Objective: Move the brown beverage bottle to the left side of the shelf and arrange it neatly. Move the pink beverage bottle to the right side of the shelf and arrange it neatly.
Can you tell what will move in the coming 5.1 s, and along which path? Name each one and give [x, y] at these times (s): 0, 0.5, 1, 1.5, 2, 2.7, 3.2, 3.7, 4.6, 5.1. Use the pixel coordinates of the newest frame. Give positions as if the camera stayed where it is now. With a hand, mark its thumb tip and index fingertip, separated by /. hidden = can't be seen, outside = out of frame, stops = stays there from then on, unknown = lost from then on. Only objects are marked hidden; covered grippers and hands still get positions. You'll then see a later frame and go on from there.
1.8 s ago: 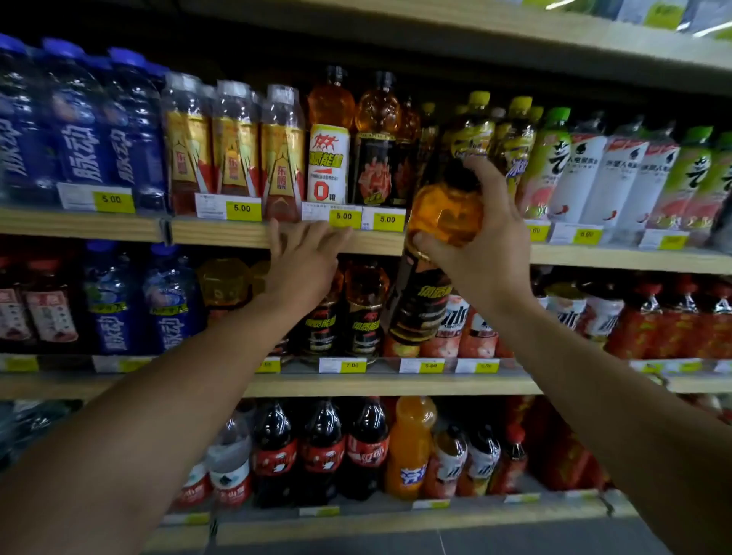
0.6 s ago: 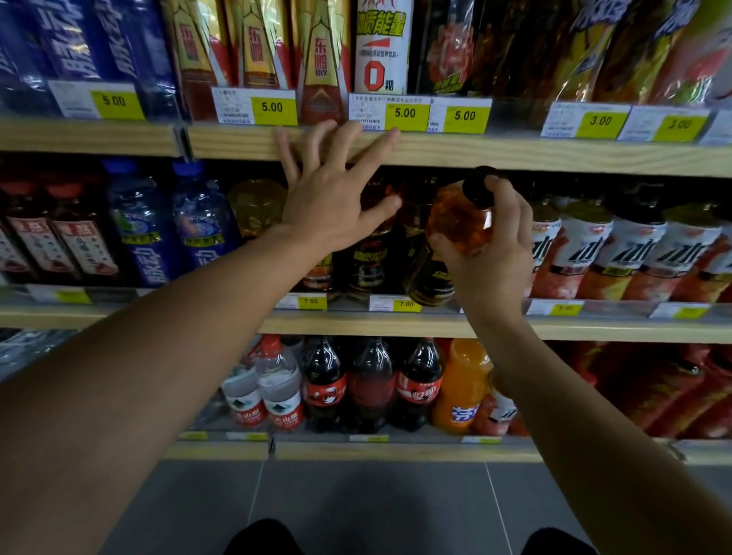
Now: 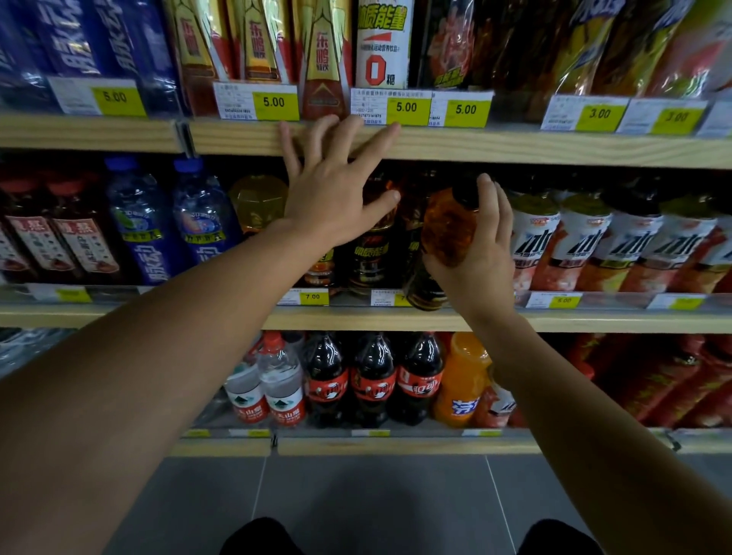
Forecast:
amber drink bottle with black label: [446, 243] [448, 240] [441, 226] [423, 229] [420, 234] [425, 234] [432, 253] [432, 253] hidden hidden
left hand: [395, 188]/[390, 124] [394, 197]/[390, 123] [395, 199]/[391, 125] [397, 195]/[391, 125] [397, 197]/[390, 124] [396, 194]/[391, 125] [407, 183]/[390, 129] [582, 168]/[546, 123] outside outside
right hand: [428, 250]/[486, 177] [427, 248]/[487, 190] [424, 233]/[479, 177] [406, 240]/[453, 183] [399, 229]/[447, 177] [414, 225]/[454, 184] [534, 216]/[561, 179] [689, 169]/[723, 111] outside outside

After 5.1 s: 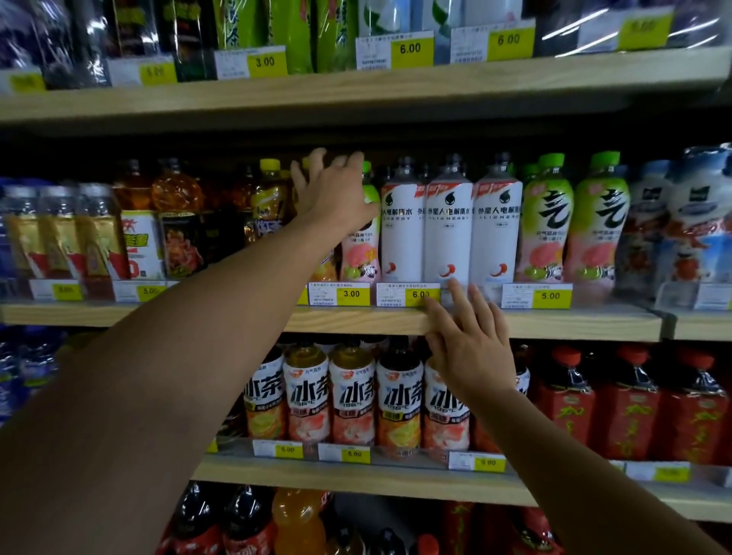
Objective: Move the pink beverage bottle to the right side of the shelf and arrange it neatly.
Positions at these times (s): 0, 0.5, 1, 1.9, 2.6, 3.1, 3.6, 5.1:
pink and green bottle with green cap: [363, 227] [369, 222] [358, 193] [585, 212] [659, 208] [653, 210] [648, 207] [587, 230]
left hand: [380, 203]/[358, 153] [387, 229]/[358, 155] [377, 196]/[341, 105] [633, 206]/[579, 126] [708, 192]/[693, 90] [701, 196]/[692, 97] [694, 194]/[689, 95] [630, 211]/[624, 156]
right hand: [431, 331]/[430, 301] [431, 330]/[431, 302] [432, 331]/[433, 301] [627, 347]/[612, 308] [660, 358]/[648, 307] [656, 357]/[651, 307] stops

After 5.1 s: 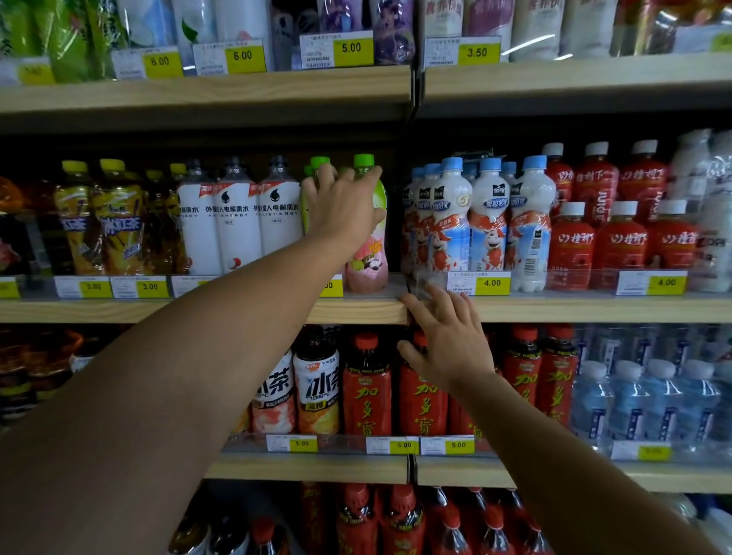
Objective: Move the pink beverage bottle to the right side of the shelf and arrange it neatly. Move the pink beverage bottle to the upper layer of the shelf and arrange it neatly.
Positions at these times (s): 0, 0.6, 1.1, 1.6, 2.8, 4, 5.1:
pink and green bottle with green cap: [366, 225] [299, 293] stops
pink peach iced tea bottle: [190, 538] [190, 538] [190, 538] [190, 538] [190, 538] [155, 551] [216, 427]
left hand: [384, 208]/[374, 160] [374, 227]/[369, 174] [284, 318]/[274, 283] [134, 436]/[127, 400] [129, 489]/[137, 451] [121, 499]/[132, 451] [207, 514]/[222, 452]
right hand: [399, 340]/[407, 291] [399, 340]/[407, 291] [344, 345]/[357, 306] [222, 441]/[233, 397] [160, 551]/[185, 515] [160, 521]/[178, 501] [217, 388]/[238, 364]

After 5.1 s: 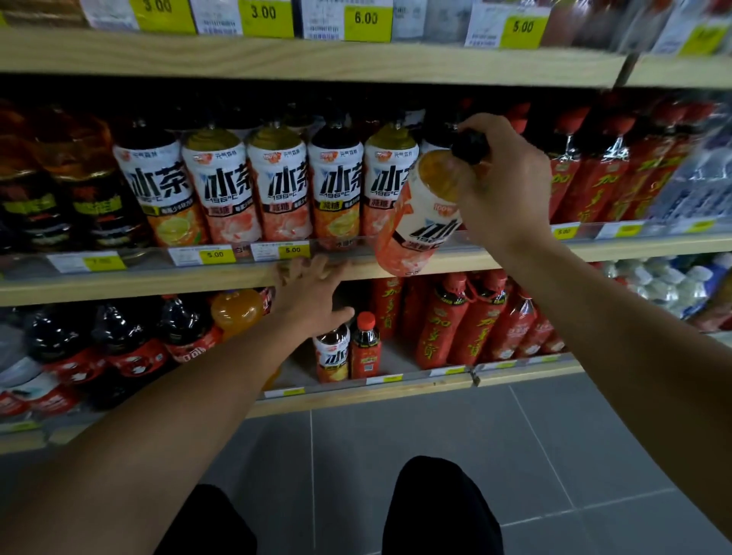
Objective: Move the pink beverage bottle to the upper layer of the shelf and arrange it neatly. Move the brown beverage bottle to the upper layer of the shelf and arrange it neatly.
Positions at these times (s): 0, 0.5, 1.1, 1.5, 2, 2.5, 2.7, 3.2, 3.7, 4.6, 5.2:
pink peach iced tea bottle: [426, 209] [415, 197] [407, 187] [413, 186] [411, 180] [404, 171] [397, 169] [390, 181] [389, 181] [393, 199] [393, 199]
left hand: [355, 307]/[347, 256] [353, 308]/[348, 254] [351, 311]/[347, 256] [349, 312]/[345, 255] [348, 317]/[346, 257] [349, 315]/[346, 256] [350, 315]/[346, 256] [349, 317]/[347, 258] [352, 318]/[344, 257] [351, 317]/[346, 257] [355, 343]/[336, 300]
right hand: [450, 157]/[460, 129] [430, 152]/[434, 120] [428, 130]/[430, 101] [386, 164]/[445, 116] [387, 185]/[447, 127] [379, 173]/[434, 121] [372, 168]/[426, 117] [368, 184]/[417, 137] [377, 172]/[420, 129] [396, 246]/[407, 200] [420, 302]/[414, 256]

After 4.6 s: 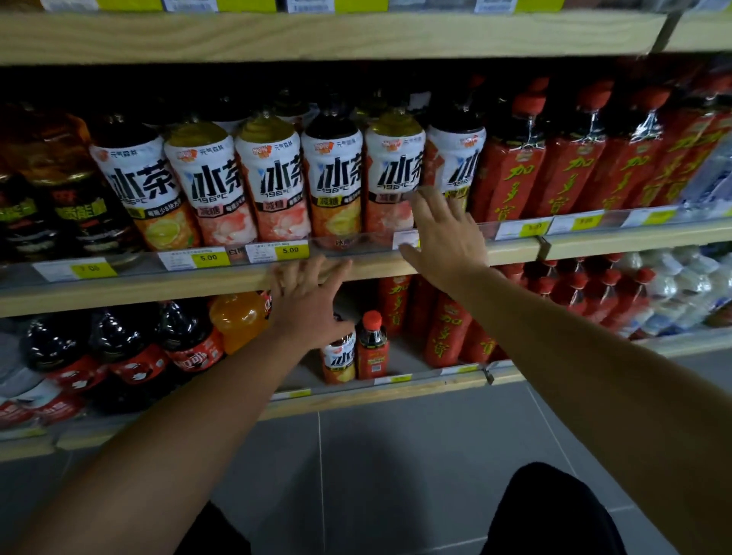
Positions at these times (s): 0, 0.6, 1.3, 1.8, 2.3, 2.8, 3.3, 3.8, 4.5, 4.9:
brown lemon iced tea bottle: [339, 355] [339, 355] [340, 343] [331, 343] [387, 344] [481, 268] [512, 181] [506, 185] [503, 170] [493, 169]
left hand: [354, 321]/[347, 256] [360, 347]/[338, 302] [359, 354]/[321, 325] [352, 350]/[320, 329] [408, 366]/[387, 310] [504, 293]/[480, 225] [525, 206]/[512, 126] [513, 202]/[510, 121] [530, 176]/[487, 111] [514, 172]/[476, 100]
right hand: [401, 244]/[411, 192] [428, 302]/[421, 253] [411, 297]/[418, 250] [412, 303]/[419, 250] [436, 305]/[428, 254] [501, 288]/[503, 244] [499, 285]/[500, 240] [499, 287]/[502, 240] [496, 292]/[505, 238] [495, 294]/[506, 237]

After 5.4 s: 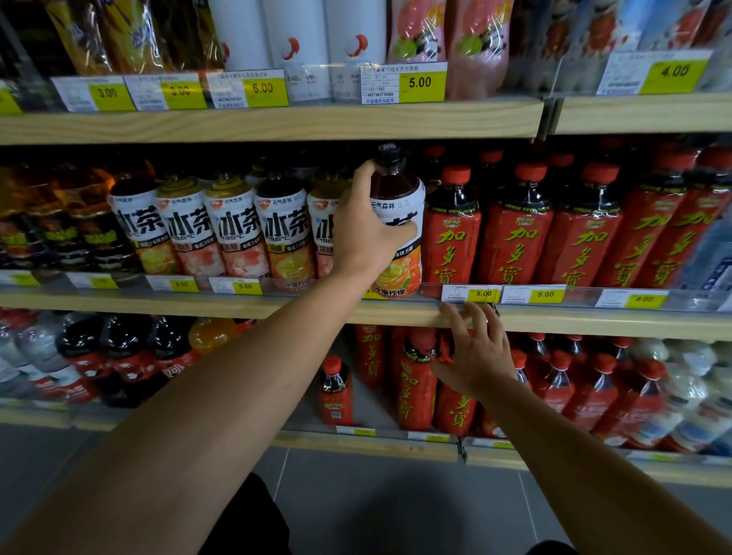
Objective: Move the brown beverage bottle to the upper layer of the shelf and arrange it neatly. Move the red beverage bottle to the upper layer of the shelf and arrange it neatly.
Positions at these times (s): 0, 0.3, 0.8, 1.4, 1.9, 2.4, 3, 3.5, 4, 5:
left hand: [412, 228]/[376, 168] [415, 227]/[380, 168] [414, 228]/[379, 169] [416, 237]/[381, 187] [404, 227]/[382, 169] [408, 230]/[370, 185] [399, 231]/[374, 182] [391, 229]/[371, 179] [307, 344]/[302, 309] [287, 340]/[287, 300]
right hand: [431, 360]/[447, 300] [430, 361]/[446, 300] [428, 361]/[448, 301] [427, 360]/[448, 300] [425, 359]/[450, 300] [426, 360]/[449, 300] [427, 361]/[447, 301] [425, 361]/[447, 302] [382, 386]/[388, 350] [323, 374]/[328, 355]

